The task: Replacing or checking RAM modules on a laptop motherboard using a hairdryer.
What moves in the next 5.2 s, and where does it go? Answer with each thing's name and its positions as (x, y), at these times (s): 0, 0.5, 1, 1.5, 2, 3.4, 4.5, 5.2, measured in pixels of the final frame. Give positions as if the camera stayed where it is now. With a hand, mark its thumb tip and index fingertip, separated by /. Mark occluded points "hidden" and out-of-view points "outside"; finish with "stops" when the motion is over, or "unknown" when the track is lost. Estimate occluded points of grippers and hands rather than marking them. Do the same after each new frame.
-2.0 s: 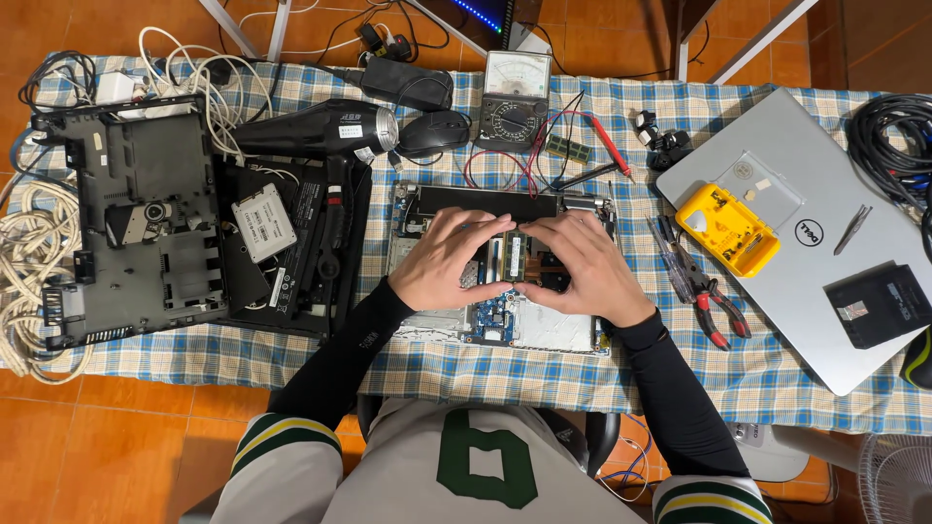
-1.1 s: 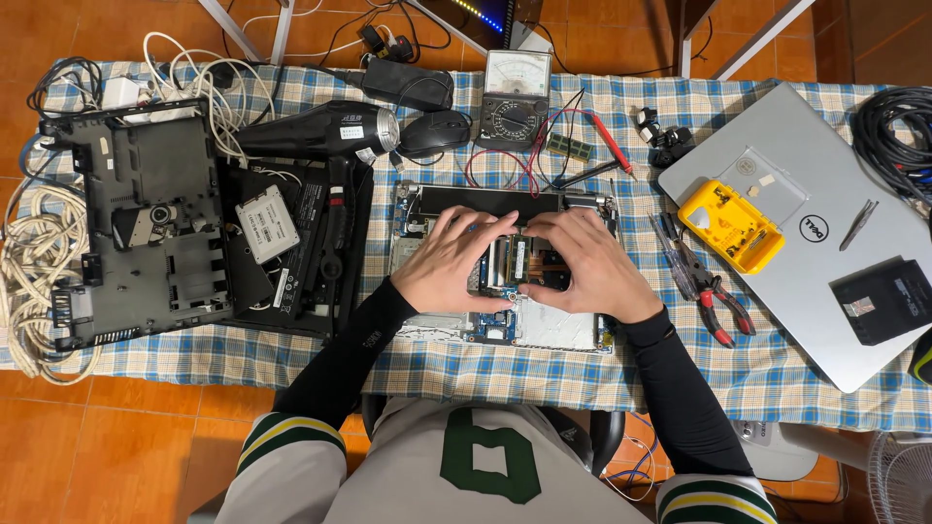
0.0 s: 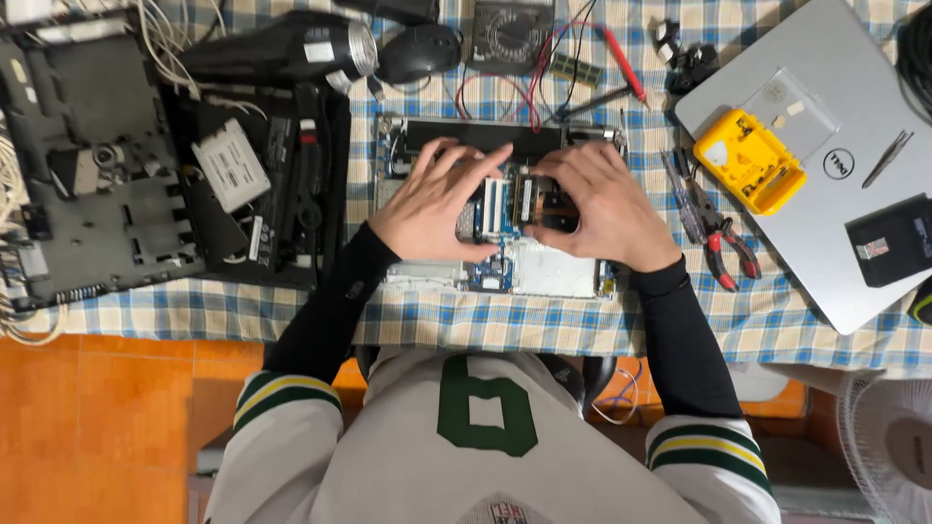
RAM module with white label: (526, 201) (514, 206) (516, 210) (513, 213) (513, 214) (511, 205) (511, 216) (509, 213)
left hand: (491, 252)/(505, 145) (496, 241)/(505, 140) (501, 245)/(507, 146) (503, 246)/(509, 148) (505, 247)/(510, 150) (500, 244)/(505, 141) (508, 249)/(515, 162) (507, 243)/(521, 165)
right hand: (531, 233)/(539, 171) (518, 238)/(526, 176) (518, 244)/(523, 180) (516, 248)/(519, 185) (517, 248)/(522, 185) (513, 240)/(520, 178) (516, 217)/(530, 175) (516, 210)/(532, 161)

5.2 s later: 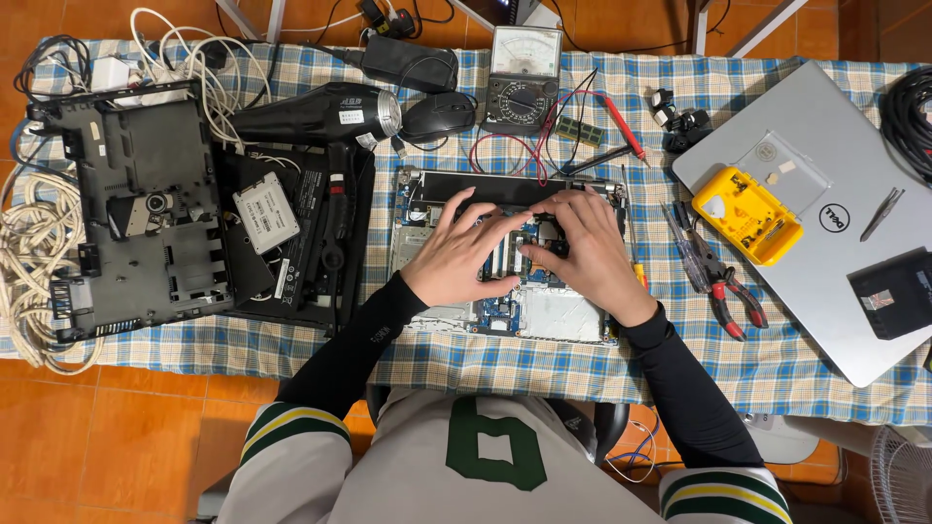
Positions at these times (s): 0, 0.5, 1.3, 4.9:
left hand: (515, 283)/(528, 212) (508, 280)/(517, 210) (499, 278)/(505, 207) (521, 283)/(530, 217)
right hand: (524, 252)/(538, 208) (638, 283)/(648, 270) (628, 393)/(634, 389) unknown

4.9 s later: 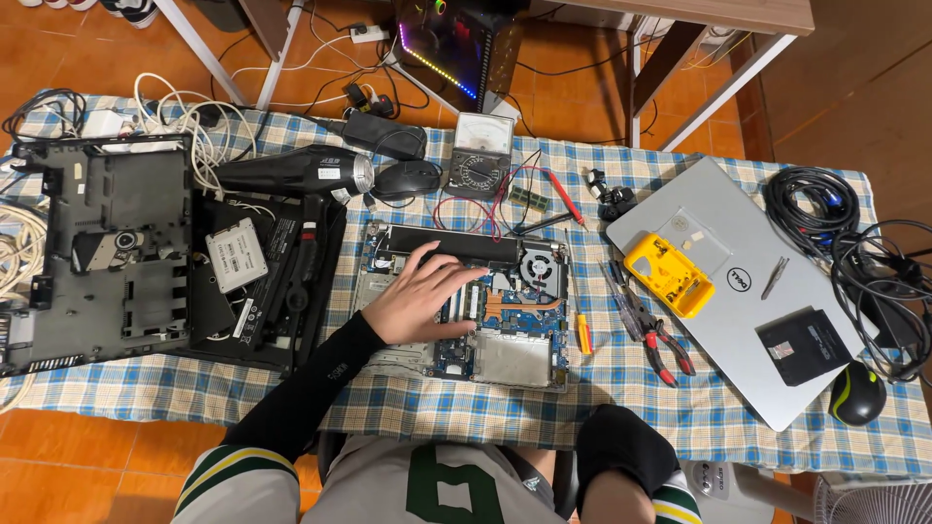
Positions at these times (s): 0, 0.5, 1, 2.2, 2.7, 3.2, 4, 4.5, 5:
green RAM module with black chips: (529, 198) (529, 198) (529, 198) (535, 209) (540, 218) (584, 210) (172, 303) (217, 266) (277, 229)
black hair dryer: (306, 172) (306, 172) (306, 172) (306, 172) (306, 172) (306, 172) (306, 172) (333, 193) (375, 234)
left hand: (473, 329)/(482, 269) (470, 330)/(480, 269) (471, 329)/(477, 268) (436, 264)/(439, 253) (439, 267)/(441, 256) (418, 316)/(423, 285) (106, 349)/(107, 293) (105, 323)/(112, 272) (183, 283)/(191, 236)

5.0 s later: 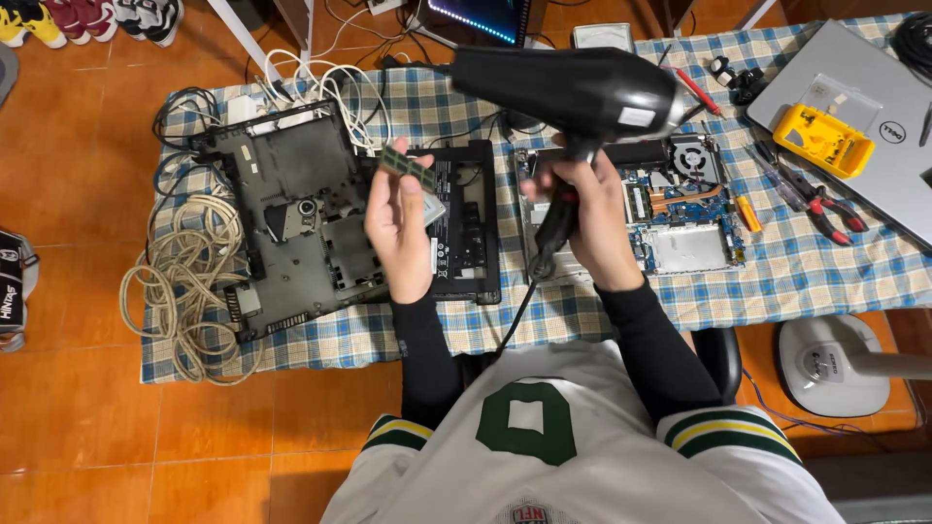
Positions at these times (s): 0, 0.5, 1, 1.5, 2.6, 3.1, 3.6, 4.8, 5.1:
green RAM module with black chips: (409, 169) (468, 165) (487, 172) (490, 169) (500, 164) (507, 160) stops
black hair dryer: (582, 93) (673, 186) (672, 232) (673, 241) (670, 243) (679, 243) (680, 244) stops
left hand: (410, 180)/(397, 144) (468, 180)/(468, 140) (489, 188)/(493, 148) (494, 186)/(496, 146) (503, 184)/(504, 146) (503, 177)/(514, 146) (505, 177)/(514, 147) (507, 180)/(514, 146) (509, 184)/(513, 147)
right hand: (563, 165)/(555, 140) (628, 246)/(625, 249) (632, 278)/(627, 281) (630, 283)/(629, 272) (628, 285)/(625, 279) (632, 286)/(628, 285) stops

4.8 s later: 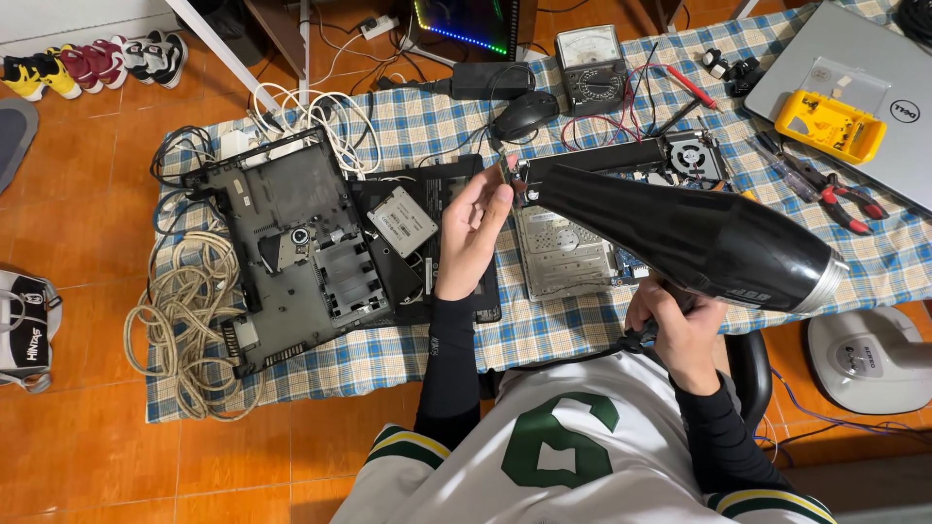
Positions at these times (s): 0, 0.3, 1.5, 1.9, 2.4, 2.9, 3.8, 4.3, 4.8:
left hand: (508, 191)/(513, 156) (511, 195)/(512, 157) (515, 198)/(513, 162) (514, 198)/(512, 161) (514, 198)/(513, 162) (514, 198)/(513, 161) (517, 202)/(517, 162) (509, 195)/(499, 175) (510, 192)/(507, 183)

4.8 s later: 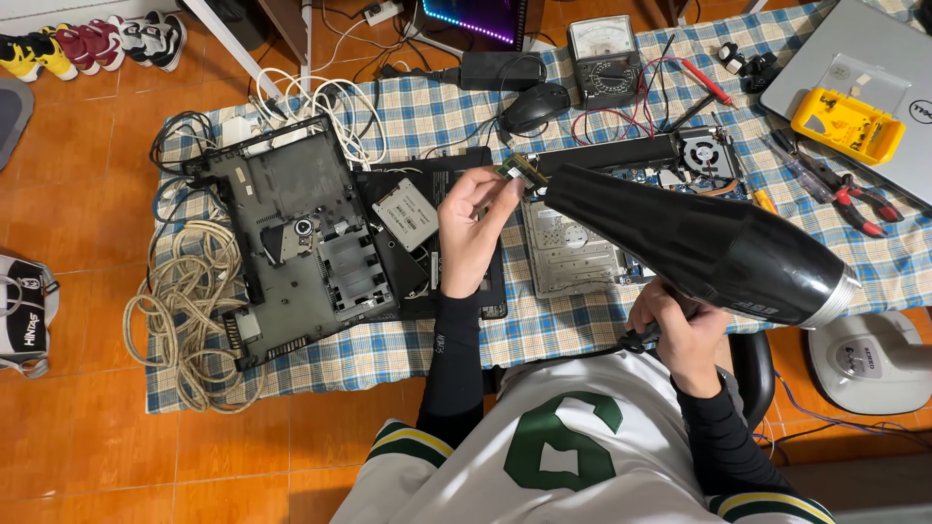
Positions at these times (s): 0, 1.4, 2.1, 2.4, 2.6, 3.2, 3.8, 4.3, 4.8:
left hand: (516, 187)/(513, 177) (525, 194)/(517, 188) (526, 195)/(519, 190) (526, 194)/(520, 192) (527, 195)/(522, 192) (527, 195)/(522, 193) (527, 195)/(524, 193) (523, 192)/(516, 190) (521, 192)/(513, 188)
right hand: (656, 294)/(651, 299) (652, 294)/(654, 277) stops

